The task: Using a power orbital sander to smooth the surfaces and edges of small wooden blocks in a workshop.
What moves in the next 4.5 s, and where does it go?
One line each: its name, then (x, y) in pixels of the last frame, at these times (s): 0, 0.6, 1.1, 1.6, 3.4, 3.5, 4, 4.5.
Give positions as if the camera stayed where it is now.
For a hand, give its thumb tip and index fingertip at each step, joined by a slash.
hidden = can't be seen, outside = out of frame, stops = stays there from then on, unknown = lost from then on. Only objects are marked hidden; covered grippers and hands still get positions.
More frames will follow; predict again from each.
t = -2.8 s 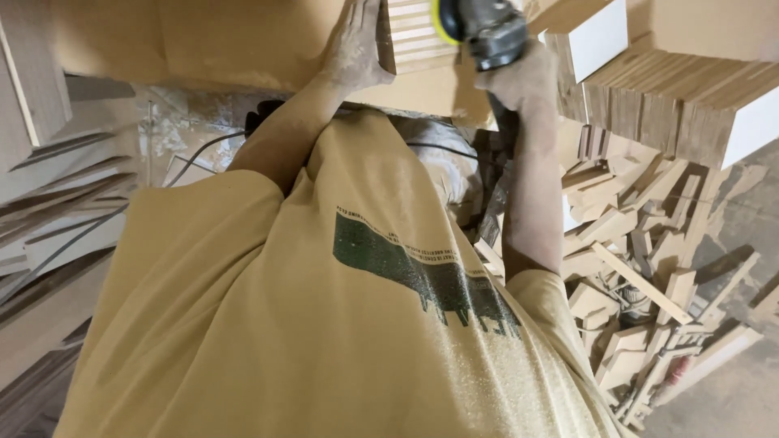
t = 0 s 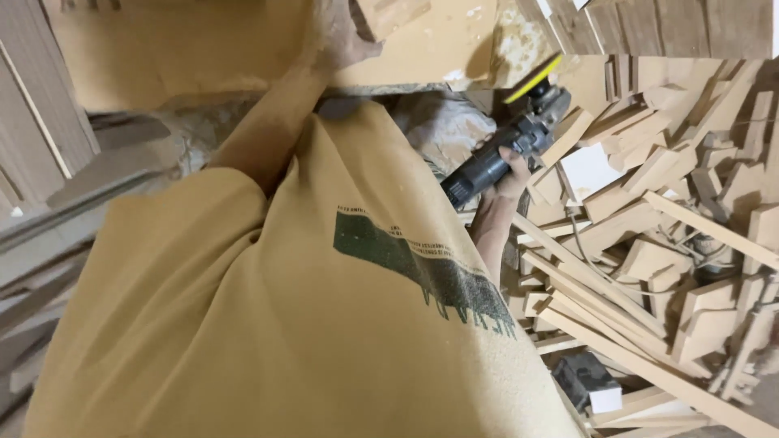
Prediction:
power sander with yellow disc: (514, 137) (451, 64) (462, 2) outside (454, 2) (448, 7) (487, 46) (491, 141)
stack of small wooden blocks: (392, 15) (377, 24) (379, 10) (379, 8) (390, 20) (388, 19) (391, 12) (413, 3)
left hand: (379, 43)/(362, 10) (369, 55)/(347, 17) (373, 59)/outside (375, 58)/outside (372, 53)/outside (369, 49)/outside (369, 45)/outside (419, 27)/(396, 0)
right hand: (502, 154)/(497, 137) (448, 107)/(459, 85) (459, 60)/(466, 25) (450, 41)/(463, 10) (441, 41)/outside (435, 49)/outside (473, 89)/(481, 75) (470, 156)/(471, 152)

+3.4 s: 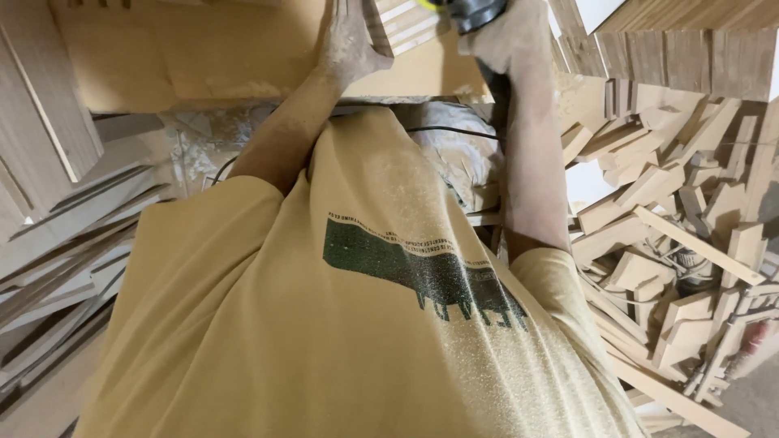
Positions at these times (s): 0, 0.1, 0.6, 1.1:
power sander with yellow disc: (480, 15) (474, 19) (507, 58) (502, 150)
stack of small wooden blocks: (408, 23) (406, 23) (410, 16) (433, 9)
left hand: (387, 55)/outside (385, 51)/outside (386, 47)/outside (437, 32)/(416, 5)
right hand: (464, 52)/outside (457, 59)/(479, 10) (491, 100)/(499, 86) (481, 164)/(482, 160)

